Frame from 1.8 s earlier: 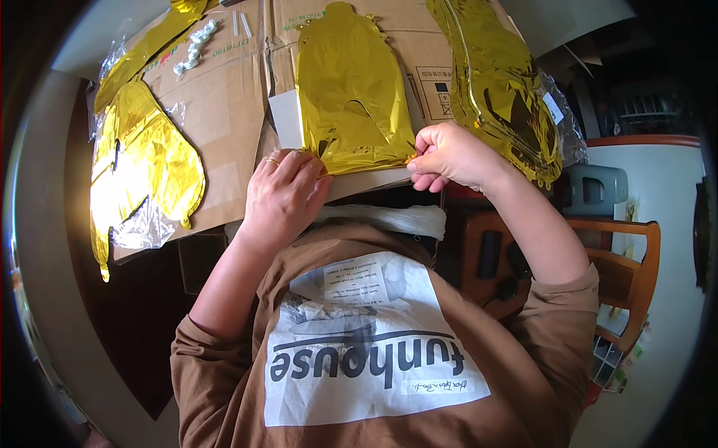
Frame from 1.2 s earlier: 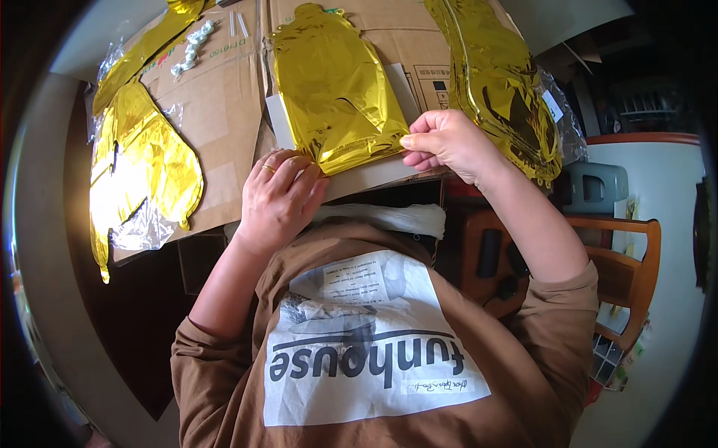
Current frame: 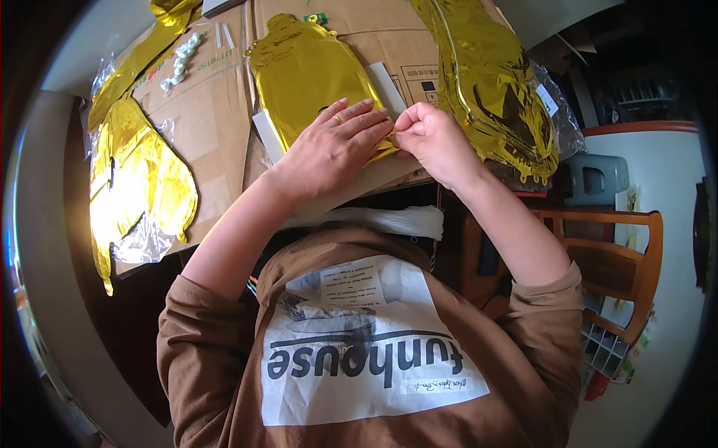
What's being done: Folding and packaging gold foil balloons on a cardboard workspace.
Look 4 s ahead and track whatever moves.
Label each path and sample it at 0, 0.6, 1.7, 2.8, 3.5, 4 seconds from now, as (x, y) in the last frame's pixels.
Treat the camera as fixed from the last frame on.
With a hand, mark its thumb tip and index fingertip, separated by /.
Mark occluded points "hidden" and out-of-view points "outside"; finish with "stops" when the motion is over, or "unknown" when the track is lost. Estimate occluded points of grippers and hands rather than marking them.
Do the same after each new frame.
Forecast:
gold foil balloon: (316, 90) (313, 90) (315, 92) (310, 109) stops
left hand: (372, 148)/(388, 123) (370, 153)/(384, 127) (372, 154)/(387, 125) (353, 109)/(367, 85) (300, 206)/(310, 184) (303, 230)/(318, 198)
right hand: (390, 135)/(394, 128) (398, 142)/(401, 128) (392, 196)/(390, 166) (361, 186)/(358, 148) (355, 211)/(331, 173) (360, 216)/(326, 182)

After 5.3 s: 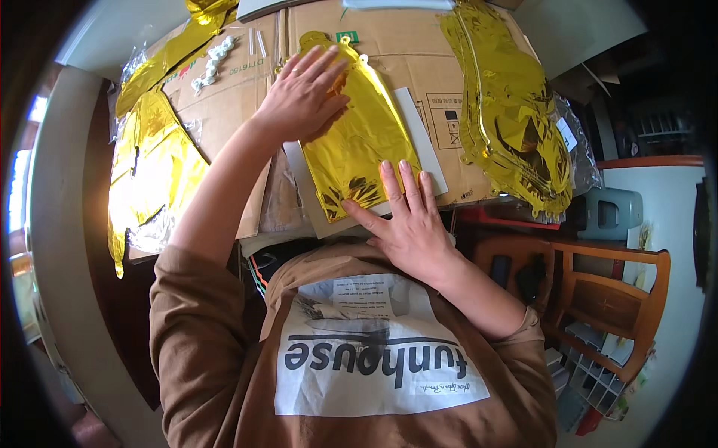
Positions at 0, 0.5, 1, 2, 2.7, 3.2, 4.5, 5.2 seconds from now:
gold foil balloon: (355, 132) (345, 128) (350, 121) (362, 176) (361, 210) (367, 225) (374, 273) (369, 281)
grey cardboard backing sheet: (363, 164) (363, 164) (363, 164) (367, 215) (363, 258) (365, 276) (374, 294) (368, 300)
left hand: (347, 105)/(350, 62) (342, 209)/(327, 143) unknown
right hand: (371, 234)/(346, 198) (374, 241)/(346, 202) (414, 211)/(409, 176) (436, 227)/(461, 194) (417, 264)/(420, 238) (412, 262)/(414, 237) (433, 274)/(438, 253) (433, 279)/(436, 264)

